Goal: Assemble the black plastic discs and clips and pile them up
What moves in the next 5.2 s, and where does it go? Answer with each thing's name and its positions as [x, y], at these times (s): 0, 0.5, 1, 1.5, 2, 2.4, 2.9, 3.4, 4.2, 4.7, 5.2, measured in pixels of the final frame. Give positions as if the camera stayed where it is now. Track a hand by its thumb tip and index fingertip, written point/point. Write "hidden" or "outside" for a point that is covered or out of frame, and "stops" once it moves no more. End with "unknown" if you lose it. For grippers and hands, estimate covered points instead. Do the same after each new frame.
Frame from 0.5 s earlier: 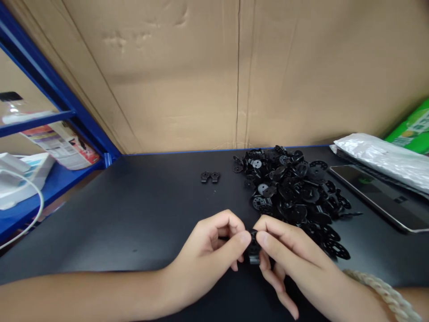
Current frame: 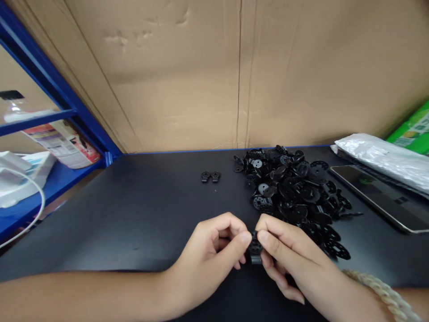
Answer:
black plastic disc clip: [255, 247] [209, 176] [209, 177] [209, 177] [209, 177] [209, 177] [209, 177] [209, 177] hidden hidden hidden
black plastic disc clip: [261, 204] [261, 204] [261, 204] [261, 204] [242, 224] [254, 253] [252, 249] [252, 246] [222, 189] [204, 179] [205, 177]
left hand: [254, 233]/[250, 247] [210, 172]/[209, 180] [247, 223]/[256, 216] [250, 218]/[261, 203] [241, 217]/[234, 213] [252, 250]/[247, 256] [250, 235]/[248, 253] [249, 235]/[249, 252] [217, 183]/[217, 193] [203, 173]/[204, 171] [228, 209]/[238, 208]
right hand: [253, 228]/[262, 260] [252, 235]/[247, 259] [250, 281]/[246, 308] [254, 274]/[248, 302] [248, 257]/[245, 259] [251, 246]/[258, 270] [252, 234]/[251, 267] [251, 232]/[253, 267] [250, 229]/[245, 258] [252, 242]/[252, 281] [326, 140]/[324, 145]

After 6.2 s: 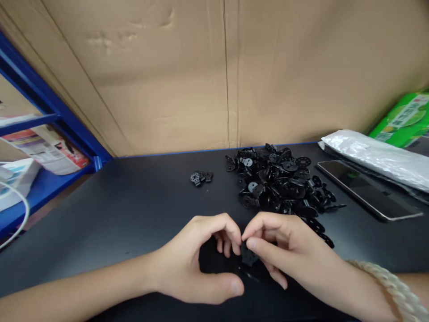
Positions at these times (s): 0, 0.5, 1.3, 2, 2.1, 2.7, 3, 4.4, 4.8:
black plastic disc clip: [249, 259] [251, 264] [242, 251] [199, 186] stops
black plastic disc clip: hidden hidden hidden hidden hidden [258, 222] [251, 227] [245, 223] [241, 239]
left hand: [245, 293]/[244, 259] [243, 253]/[236, 272] [236, 238]/[237, 260] [194, 176]/[197, 173] [200, 183]/[204, 181] [233, 235]/[248, 242] [238, 241]/[256, 242] [248, 248]/[242, 213] [241, 234]/[238, 230]
right hand: [242, 243]/[244, 251] [239, 239]/[252, 254] [243, 236]/[252, 264] [239, 250]/[243, 276] [239, 259]/[241, 283] [244, 316]/outside [244, 306]/outside [240, 244]/[256, 257] [241, 236]/[249, 256]

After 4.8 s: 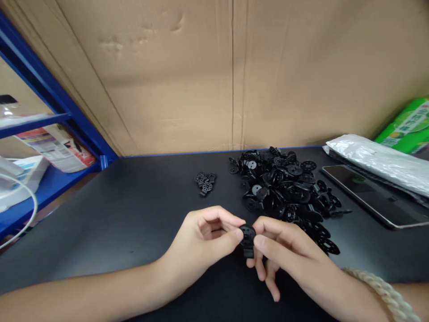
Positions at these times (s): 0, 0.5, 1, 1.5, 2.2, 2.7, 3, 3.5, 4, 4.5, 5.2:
black plastic disc clip: [247, 241] [249, 247] [203, 179] stops
black plastic disc clip: hidden hidden hidden [253, 202] [252, 216] [242, 215] [239, 233] [247, 238] [251, 249] [251, 251] [252, 253]
left hand: [246, 236]/[243, 232] [250, 240]/[247, 237] [204, 177]/[202, 175] [237, 226]/[250, 217] [241, 230]/[256, 223] [241, 226]/[236, 231] [228, 223]/[250, 214] [248, 244]/[248, 226] [241, 233]/[237, 249] [243, 237]/[238, 253] [245, 238]/[242, 253]
right hand: [246, 238]/[254, 258] [250, 237]/[260, 264] [246, 238]/[246, 263] [250, 287]/outside [252, 296]/[245, 319] [247, 262]/[249, 265] [247, 247]/[249, 244] [249, 239]/[257, 256] [246, 247]/[260, 267] [248, 236]/[255, 272] [252, 233]/[257, 270]

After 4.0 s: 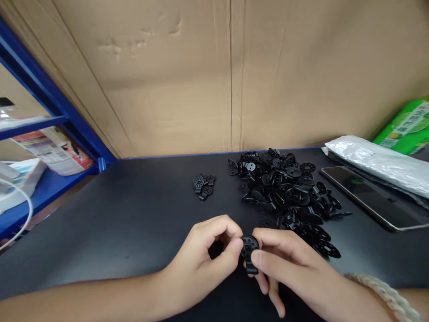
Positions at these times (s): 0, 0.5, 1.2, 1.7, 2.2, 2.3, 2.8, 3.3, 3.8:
black plastic disc clip: [250, 253] [250, 255] [251, 258] [192, 170] hidden hidden hidden hidden hidden
black plastic disc clip: [267, 226] [267, 226] [267, 226] [267, 226] [267, 226] [267, 226] [279, 225] [233, 221] [243, 242]
left hand: [240, 237]/[236, 254] [242, 241]/[237, 258] [245, 242]/[241, 258] [187, 167]/[189, 175] [205, 186]/[209, 182] [224, 214]/[232, 209] [262, 255]/[286, 230] [237, 213]/[238, 208] [245, 229]/[243, 226]
right hand: [245, 251]/[260, 272] [247, 240]/[254, 277] [251, 237]/[256, 276] unknown

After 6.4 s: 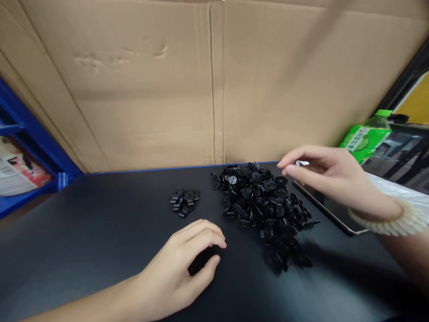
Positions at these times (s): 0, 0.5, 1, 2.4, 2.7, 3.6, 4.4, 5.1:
black plastic disc clip: hidden hidden [223, 254] [225, 271] [227, 274] [172, 205] [181, 206] [181, 206]
left hand: [216, 256]/[226, 252] [217, 258]/[228, 255] [221, 265]/[228, 249] [232, 267]/[219, 275] [230, 271]/[220, 276] [179, 198]/[178, 204] [206, 244]/[220, 247] [240, 302]/[225, 282]
right hand: [284, 167]/[280, 170] [283, 172]/[273, 170] [246, 263]/[230, 266] [225, 256]/[235, 275] [226, 254]/[237, 277] [228, 280]/[223, 300] [275, 166]/[266, 162] [241, 262]/[257, 263]

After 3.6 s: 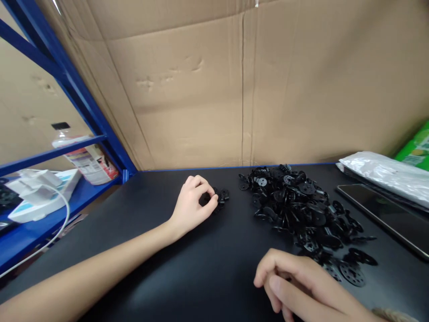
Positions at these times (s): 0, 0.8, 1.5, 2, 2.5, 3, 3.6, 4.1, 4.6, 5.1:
black plastic disc clip: [208, 199] [217, 200] [217, 200] [217, 200] [217, 200] [217, 200] [217, 200] hidden hidden hidden
black plastic disc clip: hidden hidden [272, 263] [261, 250] [266, 261] [263, 263] [265, 264] [236, 222] [214, 196] hidden
left hand: [214, 194]/[213, 198] [241, 237]/[255, 242] [280, 296]/[263, 274] [255, 248]/[244, 253] [267, 266]/[263, 267] [265, 256]/[256, 261] [266, 258]/[257, 262] [234, 212]/[236, 216] [212, 188]/[217, 185] [228, 210]/[232, 194]
right hand: [267, 273]/[261, 291] [315, 167]/[304, 162] [281, 258]/[299, 263] [271, 269]/[264, 242] [262, 259]/[277, 270] [264, 247]/[272, 273] [264, 247]/[273, 272] [261, 251]/[255, 258] [259, 268]/[259, 279] [258, 270]/[260, 289]

